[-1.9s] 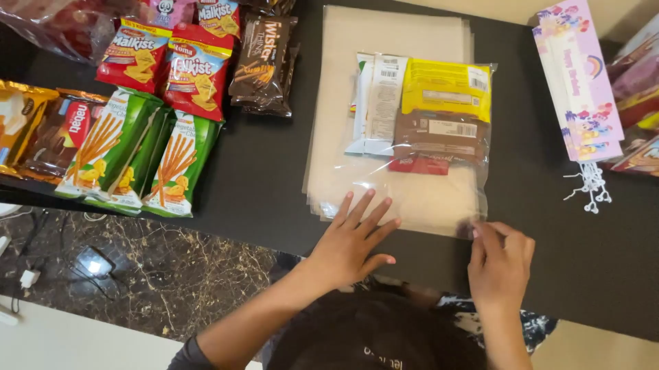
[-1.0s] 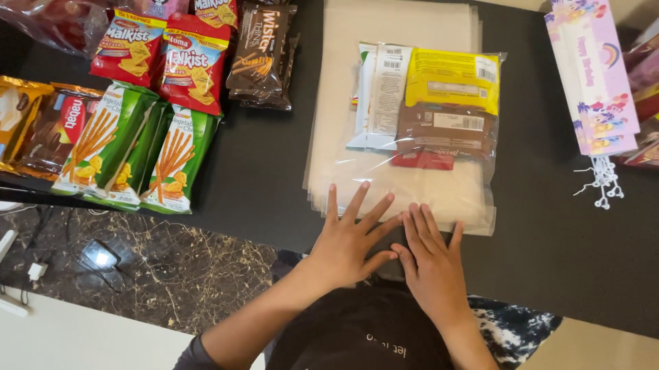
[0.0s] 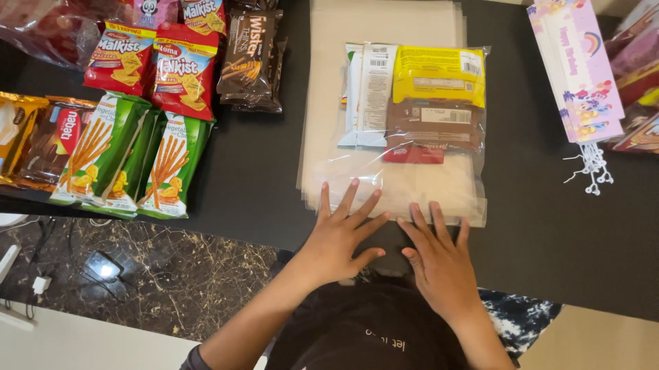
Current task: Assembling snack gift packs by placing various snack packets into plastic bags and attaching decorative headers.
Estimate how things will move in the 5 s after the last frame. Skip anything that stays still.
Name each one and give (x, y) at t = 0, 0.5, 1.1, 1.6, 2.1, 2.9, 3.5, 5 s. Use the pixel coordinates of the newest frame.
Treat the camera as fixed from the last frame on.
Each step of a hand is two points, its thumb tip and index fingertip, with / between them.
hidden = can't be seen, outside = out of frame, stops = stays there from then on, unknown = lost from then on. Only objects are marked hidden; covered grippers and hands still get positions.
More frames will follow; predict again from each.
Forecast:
left hand: (384, 252)/(390, 215) (386, 252)/(390, 216) (387, 251)/(392, 216) (392, 250)/(392, 213) (391, 251)/(391, 213) (417, 255)/(409, 213) (357, 233)/(363, 214) (335, 215)/(329, 207)
right hand: (404, 253)/(401, 218) (457, 253)/(449, 228) (494, 249)/(481, 231) (469, 224)/(477, 231) (471, 223)/(472, 210) (426, 217)/(472, 214) (431, 220)/(476, 216) (454, 228)/(478, 199)

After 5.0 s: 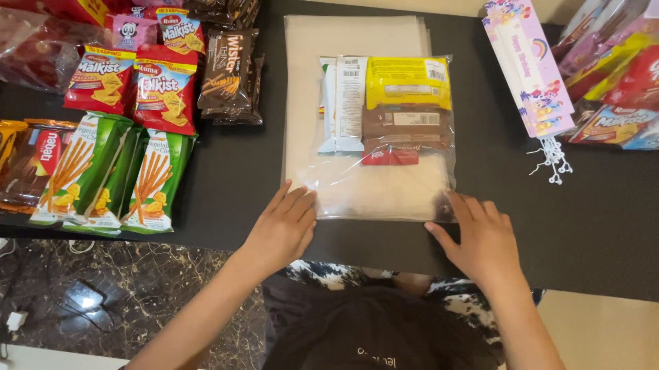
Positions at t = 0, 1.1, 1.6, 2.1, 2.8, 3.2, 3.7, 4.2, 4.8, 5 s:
left hand: (317, 221)/(311, 214) (307, 200)/(321, 185) (304, 182)/(307, 161) (307, 183)/(306, 177) (310, 181)/(308, 176) (312, 180)/(308, 177) (311, 180)/(308, 177) (309, 178)/(305, 175) (306, 178)/(308, 171) (304, 183)/(312, 168)
right hand: (430, 226)/(451, 198) (458, 192)/(451, 191) (463, 183)/(458, 192) (459, 183)/(460, 181) (463, 183)/(464, 189) (461, 183)/(459, 188) (459, 183)/(459, 183) (458, 183)/(457, 189) (456, 182)/(468, 180) (460, 183)/(460, 171)

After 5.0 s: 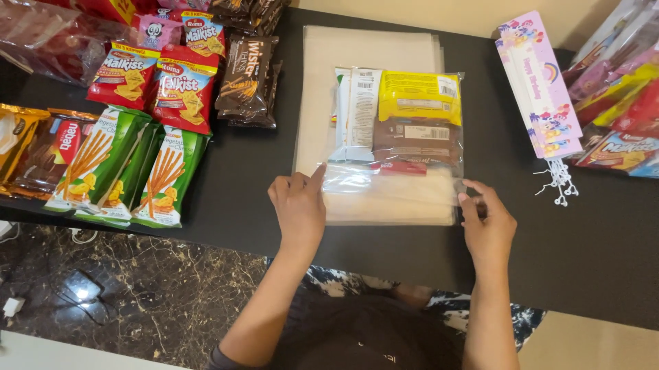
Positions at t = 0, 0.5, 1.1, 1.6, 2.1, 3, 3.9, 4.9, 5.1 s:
clear plastic bag filled with snacks: (395, 133) (397, 134) (395, 132) (396, 132) (399, 131) (414, 109) (430, 39) (424, 61) (423, 65)
left hand: (313, 187)/(322, 172) (311, 193)/(323, 173) (375, 202)/(391, 172) (379, 193)/(391, 171) (385, 189)/(394, 171) (337, 135)/(345, 126) (351, 5)/outside outside (360, 2)/outside
right hand: (467, 197)/(468, 185) (466, 198)/(466, 181) (467, 197)/(465, 179) (468, 197)/(469, 177) (414, 195)/(409, 175) (460, 147)/(444, 135) (523, 41)/(546, 16) (542, 35)/(550, 23) (540, 32)/(546, 21)

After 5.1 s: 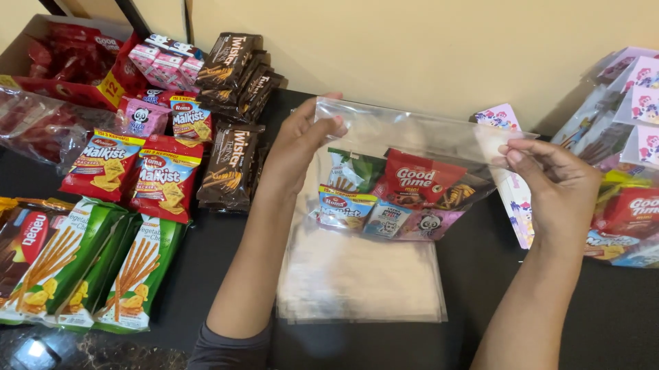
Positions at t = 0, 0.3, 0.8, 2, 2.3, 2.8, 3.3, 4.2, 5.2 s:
clear plastic bag filled with snacks: (402, 175) (403, 177) (404, 177) (407, 176) (407, 176) (406, 176) (403, 182) (402, 188) (401, 189)
pink Happy Birthday header card: (516, 180) (516, 180) (516, 180) (516, 180) (517, 167) (565, 123) (466, 95) (423, 136) (431, 146)
left hand: (340, 121)/(343, 97) (352, 123)/(350, 130) (345, 116)/(355, 122) (347, 114)/(359, 119) (345, 114)/(358, 117) (345, 114)/(358, 120) (346, 117)/(358, 121) (350, 141)/(360, 127) (336, 124)/(326, 126)
right hand: (510, 152)/(515, 142) (511, 155)/(517, 142) (511, 156)/(517, 146) (537, 158)/(562, 145) (520, 179)/(539, 167) (577, 157)/(596, 140) (541, 116)/(551, 108) (475, 155)/(464, 129) (514, 172)/(532, 134)

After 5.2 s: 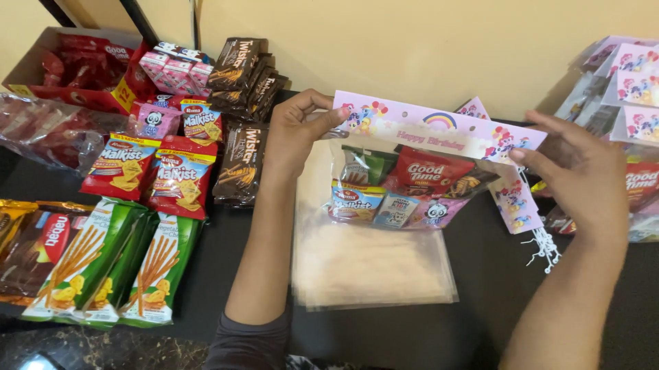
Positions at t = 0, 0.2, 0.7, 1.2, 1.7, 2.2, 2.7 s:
left hand: (347, 113)/(338, 116) (348, 111)/(335, 116) (349, 113)/(331, 118) (351, 112)/(327, 119) (352, 110)/(328, 118) (351, 114)/(344, 99) (356, 116)/(346, 111)
right hand: (514, 151)/(528, 115) (518, 138)/(542, 116) (521, 140)/(545, 127) (522, 138)/(537, 129) (523, 136)/(540, 125) stops

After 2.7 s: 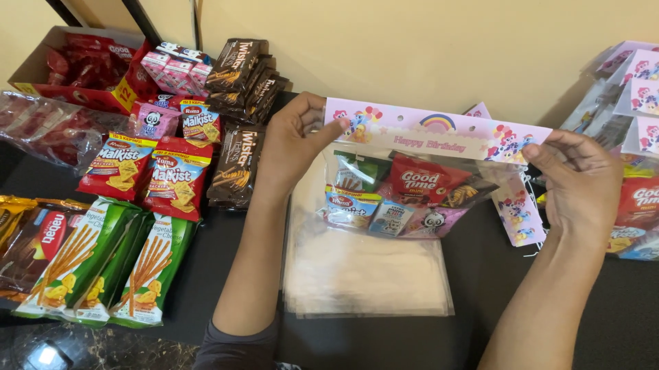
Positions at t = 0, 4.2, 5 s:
clear plastic bag filled with snacks: (410, 179) (424, 187) (415, 187)
pink Happy Birthday header card: (437, 132) (441, 147) (437, 148)
left hand: (348, 123)/(338, 118) (375, 142)/(363, 134) (375, 144)/(363, 136)
right hand: (528, 146)/(547, 135) (475, 139)/(506, 34) (537, 204)/(523, 195)

